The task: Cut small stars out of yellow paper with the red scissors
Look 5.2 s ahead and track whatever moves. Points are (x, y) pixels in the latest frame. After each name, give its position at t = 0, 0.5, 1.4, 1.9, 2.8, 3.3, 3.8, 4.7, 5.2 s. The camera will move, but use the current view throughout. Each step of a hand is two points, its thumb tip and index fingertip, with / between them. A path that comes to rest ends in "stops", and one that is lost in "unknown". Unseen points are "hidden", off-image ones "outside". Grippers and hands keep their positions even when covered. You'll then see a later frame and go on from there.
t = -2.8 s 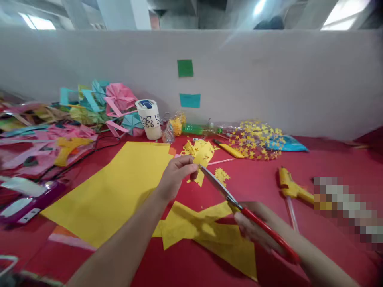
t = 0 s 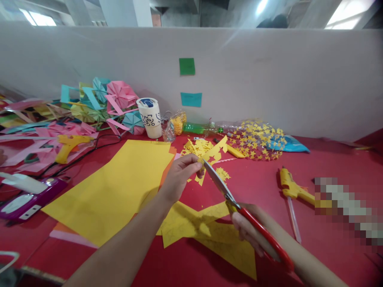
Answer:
red-handled scissors: (237, 207) (238, 206) (238, 207) (238, 208) (238, 207) (238, 206) (236, 207) (238, 205) (243, 193)
yellow paper strip with star cutouts: (215, 150) (218, 150) (218, 174) (215, 175) (217, 173) (221, 162) (219, 161) (208, 169) (234, 217)
left hand: (201, 163)/(202, 169) (205, 165)/(203, 172) (199, 160)/(199, 165) (198, 162)/(198, 166) (198, 161)/(199, 168) (203, 164)/(203, 175) (204, 164)/(205, 175) (202, 165)/(202, 173) (227, 204)/(228, 213)
right hand: (227, 212)/(239, 228) (223, 211)/(237, 226) (222, 213)/(236, 229) (225, 213)/(239, 229) (227, 212)/(243, 229) (227, 214)/(243, 229) (224, 213)/(235, 229) (224, 211)/(241, 226) (226, 205)/(232, 210)

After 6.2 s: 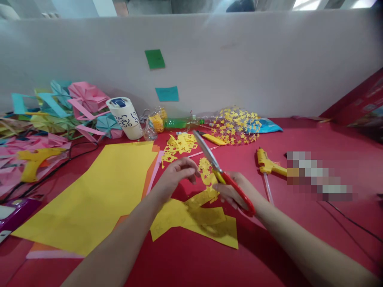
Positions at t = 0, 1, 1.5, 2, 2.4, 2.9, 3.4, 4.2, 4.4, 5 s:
red-handled scissors: (221, 173) (242, 160) (242, 156) (233, 164) (224, 171) (224, 170) (223, 170) (231, 167) (221, 175) (216, 184)
yellow paper strip with star cutouts: (209, 182) (214, 177) (175, 144) hidden hidden hidden hidden hidden hidden hidden
short yellow paper strip: (184, 169) (184, 169) (184, 169) (184, 169) (185, 169) (184, 170) (184, 174) (205, 179) (187, 163) (179, 161)
left hand: (195, 170)/(197, 171) (193, 172)/(199, 170) (174, 150)/(176, 146) (187, 169)/(183, 163) (183, 166)/(182, 171) (183, 168)/(185, 165) (182, 170)/(184, 169) (210, 177)/(203, 184) (192, 160)/(191, 165) (184, 154)/(184, 162)
right hand: (211, 188)/(223, 193) (229, 181)/(222, 173) (232, 174)/(228, 169) (229, 183)/(222, 177) (223, 187)/(215, 182) (222, 186)/(214, 182) (221, 186)/(215, 182) (217, 174)/(223, 185) (209, 187)/(225, 192) (204, 195)/(221, 201)

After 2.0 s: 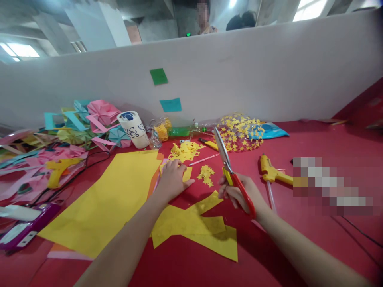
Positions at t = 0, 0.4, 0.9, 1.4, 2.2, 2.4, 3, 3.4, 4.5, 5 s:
red-handled scissors: (232, 172) (223, 179) (224, 178) (223, 179) (229, 176) (220, 184) (215, 193) stops
short yellow paper strip: (187, 174) (186, 177) (186, 178) (184, 181) (201, 188) (184, 172) (175, 171) (175, 172) (173, 174) (172, 174)
left hand: (189, 176)/(186, 170) (185, 174)/(185, 179) (186, 175)/(188, 172) (185, 177)/(186, 177) (209, 186)/(202, 193) (191, 168)/(191, 173) (184, 163)/(184, 171) stops
right hand: (228, 191)/(221, 185) (223, 196)/(215, 191) (222, 195)/(215, 190) (221, 195)/(216, 190) (215, 182)/(222, 194) (207, 196)/(223, 201) (203, 203)/(220, 210) stops

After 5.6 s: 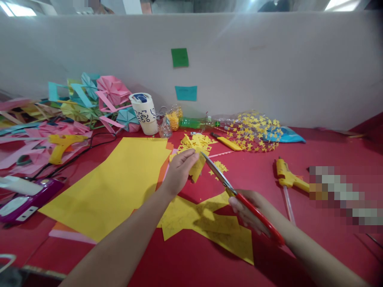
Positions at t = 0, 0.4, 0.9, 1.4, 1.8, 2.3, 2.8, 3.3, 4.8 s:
short yellow paper strip: (197, 167) (207, 170) (210, 169) (210, 169) (195, 162) (201, 157) (187, 152) stops
left hand: (200, 154)/(198, 166) (204, 158)/(198, 173) (204, 158)/(200, 172) (205, 158)/(201, 171) (199, 154)/(195, 160) (222, 176)/(216, 178) (195, 152)/(198, 159) (195, 155)/(198, 166) (195, 154)/(198, 162)
right hand: (223, 199)/(240, 211) (226, 198)/(231, 217) (222, 200)/(232, 218) (220, 201)/(234, 218) (222, 199)/(237, 216) (232, 195)/(235, 217) (222, 200)/(236, 216) (221, 206)/(236, 218) (224, 202)/(238, 216)

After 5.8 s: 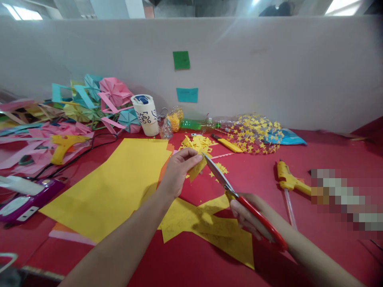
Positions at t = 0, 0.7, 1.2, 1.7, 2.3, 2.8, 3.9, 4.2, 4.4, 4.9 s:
short yellow paper strip: (197, 167) (198, 169) (196, 169) (200, 158) (189, 151) (188, 147) (189, 149) stops
left hand: (203, 156)/(199, 159) (205, 158)/(200, 161) (204, 158)/(199, 161) (220, 173)/(215, 178) (200, 155)/(204, 164) (197, 153)/(199, 163) (199, 159)/(202, 162) (199, 159)/(202, 163) (199, 159)/(202, 163) (198, 161)/(198, 166)

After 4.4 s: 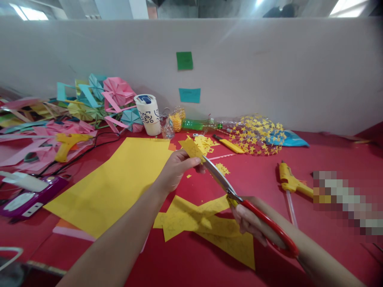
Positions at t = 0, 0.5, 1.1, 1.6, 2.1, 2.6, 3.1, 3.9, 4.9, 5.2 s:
short yellow paper strip: (191, 149) (193, 149) (195, 149) (196, 149) (193, 148) (194, 150) (193, 148) (205, 140) (213, 149) (213, 148)
right hand: (234, 205)/(244, 225) (234, 203)/(245, 223) (232, 202)/(243, 223) (235, 203)/(244, 222) (231, 203)/(236, 220) (230, 199)/(235, 219) (227, 199)/(241, 219) (225, 202)/(243, 217) stops

